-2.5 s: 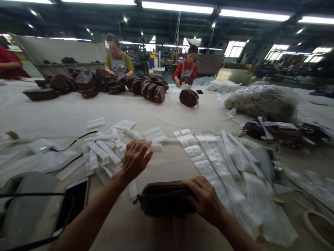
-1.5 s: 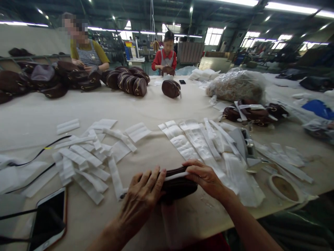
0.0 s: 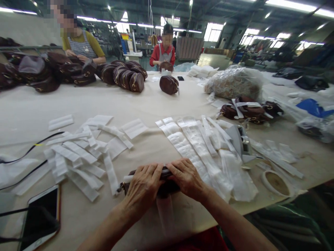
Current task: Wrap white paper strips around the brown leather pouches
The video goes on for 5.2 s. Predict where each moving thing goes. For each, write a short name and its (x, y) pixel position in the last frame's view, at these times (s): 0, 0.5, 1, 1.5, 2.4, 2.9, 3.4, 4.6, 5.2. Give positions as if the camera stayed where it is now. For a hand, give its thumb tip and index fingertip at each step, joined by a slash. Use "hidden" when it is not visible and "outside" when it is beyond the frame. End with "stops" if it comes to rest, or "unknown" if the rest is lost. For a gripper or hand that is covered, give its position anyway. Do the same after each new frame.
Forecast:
brown leather pouch: (159, 183) (160, 181) (159, 180) (158, 179) (156, 182) (157, 182) (157, 182) (157, 181) (156, 190)
narrow white paper strip: (159, 172) (160, 174) (160, 175) (159, 175) (158, 175) (159, 175) (159, 175) (161, 174) (161, 180)
wide white paper strip: (197, 145) (197, 145) (197, 145) (197, 145) (199, 143) (211, 152) (157, 146) (158, 175) (158, 184)
left hand: (162, 174)/(164, 167) (162, 178)/(164, 168) (161, 178)/(164, 167) (160, 178)/(163, 168) (160, 179)/(163, 168) (161, 179)/(163, 168) (162, 178)/(163, 168) (158, 179)/(164, 170) (155, 182)/(165, 175)
right hand: (170, 176)/(165, 167) (192, 174)/(186, 163) (272, 173)/(269, 178) (199, 143)/(204, 145) (194, 134)/(198, 138) (206, 130)/(202, 129) (173, 144)/(166, 142) (168, 168)/(155, 157) (159, 170)/(147, 158)

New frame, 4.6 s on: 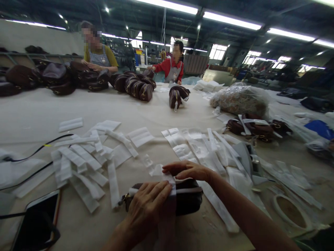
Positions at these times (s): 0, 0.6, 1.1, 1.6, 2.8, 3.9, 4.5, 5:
brown leather pouch: (164, 198) (167, 210) (166, 224) (158, 194) (160, 192) stops
narrow white paper strip: (170, 191) (172, 199) hidden hidden hidden hidden hidden hidden
wide white paper strip: (166, 192) (170, 204) (144, 222) (155, 182) (160, 184) (158, 189) stops
left hand: (166, 196)/(172, 187) (166, 201)/(176, 194) (165, 185)/(167, 175) (161, 173)/(162, 171) (162, 168)/(160, 169) (156, 173)/(160, 171) (156, 173)/(159, 170) (155, 171)/(158, 168)
right hand: (176, 185)/(162, 170) (168, 186)/(155, 171) unknown

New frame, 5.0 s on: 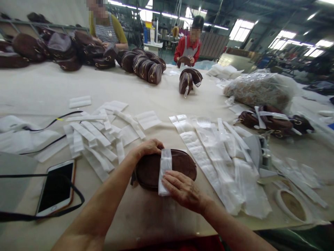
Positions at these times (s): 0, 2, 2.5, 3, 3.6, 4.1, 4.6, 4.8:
long white paper strip: (222, 136) (230, 130) (224, 126) (246, 142) (196, 187) (195, 182) hidden hidden
right hand: (170, 188)/(162, 183) (222, 130)/(221, 127) (223, 125)/(226, 124) (237, 146)/(236, 147) (164, 189)/(163, 192) (166, 188)/(164, 191) (184, 192)/(178, 183) (181, 183)/(175, 179)

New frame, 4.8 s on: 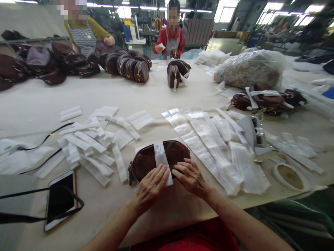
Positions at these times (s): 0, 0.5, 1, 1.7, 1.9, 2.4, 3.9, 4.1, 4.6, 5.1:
left hand: (161, 181)/(169, 172) (161, 182)/(167, 175) (162, 186)/(167, 185) (168, 180)/(167, 178) (168, 180)/(169, 177) (166, 181)/(169, 177) (159, 184)/(167, 180) (157, 184)/(165, 182) (159, 181)/(165, 180) (164, 178)/(168, 171)
right hand: (178, 174)/(172, 172) (173, 174)/(166, 171) (173, 174)/(167, 172) (174, 174)/(167, 172) (173, 174)/(167, 171) (186, 190)/(179, 185) (168, 180)/(163, 183) (163, 164)/(162, 169) (159, 162)/(163, 165) (160, 160)/(161, 162)

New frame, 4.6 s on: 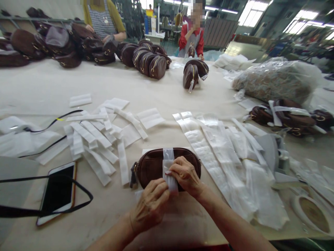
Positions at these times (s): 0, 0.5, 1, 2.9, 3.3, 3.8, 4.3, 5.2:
left hand: (166, 194)/(173, 194) (171, 191)/(176, 183) stops
right hand: (167, 170)/(170, 175) (168, 169)/(170, 171) (167, 166)/(170, 169) (302, 198)/(302, 205) (231, 200)/(232, 209) (169, 166)/(170, 168) (169, 164)/(165, 158) (171, 179)/(164, 177)

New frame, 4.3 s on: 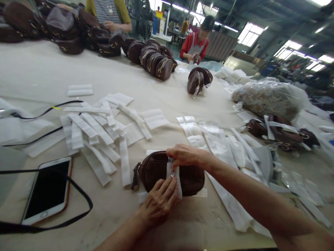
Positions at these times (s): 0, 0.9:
right hand: (174, 168)/(170, 161) (177, 183)/(170, 180)

